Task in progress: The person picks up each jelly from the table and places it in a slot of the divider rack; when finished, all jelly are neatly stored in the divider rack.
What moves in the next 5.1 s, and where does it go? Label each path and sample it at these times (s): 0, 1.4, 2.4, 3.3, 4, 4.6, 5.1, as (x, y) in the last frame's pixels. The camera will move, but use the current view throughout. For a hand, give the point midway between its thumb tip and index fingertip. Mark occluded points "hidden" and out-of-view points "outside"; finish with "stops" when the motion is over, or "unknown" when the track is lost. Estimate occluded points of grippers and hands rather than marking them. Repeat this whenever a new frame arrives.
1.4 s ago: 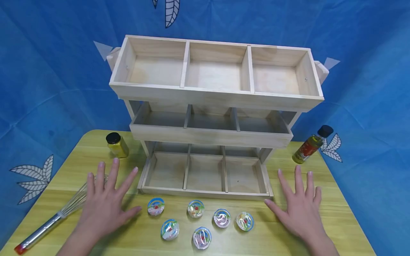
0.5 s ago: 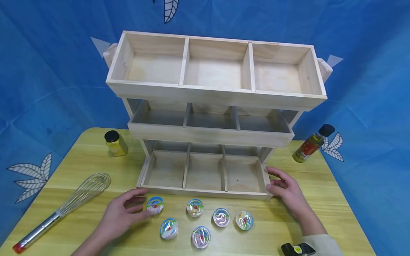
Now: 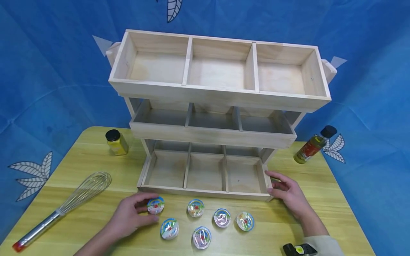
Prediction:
pink jelly cup: (156, 206) (158, 207) (172, 165) (179, 160) stops
left hand: (161, 206) (163, 207) (176, 166) (182, 162) (184, 161) (179, 162) (173, 169)

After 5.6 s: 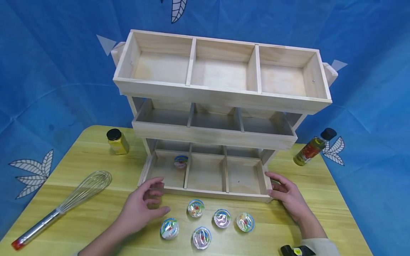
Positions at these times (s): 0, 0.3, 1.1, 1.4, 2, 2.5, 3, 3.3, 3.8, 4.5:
white jelly cup: (169, 228) (169, 228) (170, 229) (170, 228) (171, 220) (174, 208) (173, 188) (172, 177) (174, 175) (177, 180)
left hand: (169, 193) (171, 212) (174, 229) (175, 228) (174, 219) (177, 207) (176, 189) (175, 178) stops

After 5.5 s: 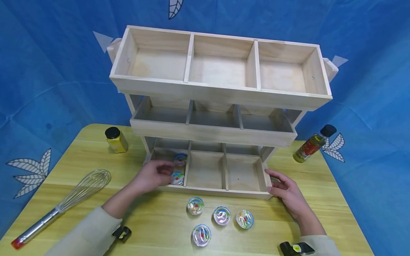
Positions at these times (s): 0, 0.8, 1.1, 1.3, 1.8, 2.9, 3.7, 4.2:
yellow jelly cup: (195, 206) (195, 206) (195, 206) (195, 206) (195, 206) (196, 206) (203, 199) (209, 182)
left hand: (176, 172) (185, 197) (188, 202) (191, 205) (198, 207) (199, 208) (205, 201) (211, 185)

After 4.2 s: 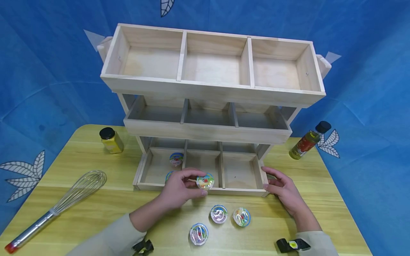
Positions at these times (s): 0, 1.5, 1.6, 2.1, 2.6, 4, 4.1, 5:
yellow jelly cup: (205, 181) (213, 161) stops
left hand: (208, 184) (216, 163) (216, 164) (215, 163) (214, 161) (203, 215) (202, 221) (201, 239)

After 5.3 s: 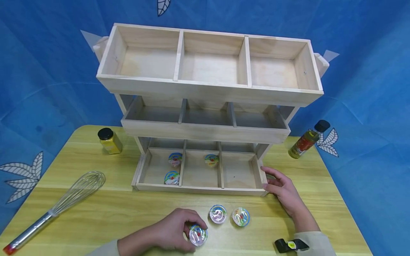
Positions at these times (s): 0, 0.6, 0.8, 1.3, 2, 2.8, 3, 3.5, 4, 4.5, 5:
purple jelly cup: (198, 235) (199, 230) (200, 224) (201, 207) (209, 173) (211, 175) (211, 176) (213, 180) stops
left hand: (202, 239) (205, 232) (206, 226) (206, 209) (214, 175) (217, 175) (217, 176) (215, 178) (215, 176) (214, 179) (217, 206)

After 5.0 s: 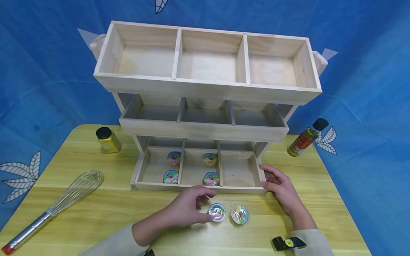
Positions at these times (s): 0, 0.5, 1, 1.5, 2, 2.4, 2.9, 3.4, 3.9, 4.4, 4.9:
pink jelly cup: (217, 212) (217, 212) (217, 212) (218, 211) (226, 204) (235, 184) (246, 164) stops
left hand: (216, 205) (220, 215) (221, 214) (222, 212) (229, 205) (239, 185) (249, 163) stops

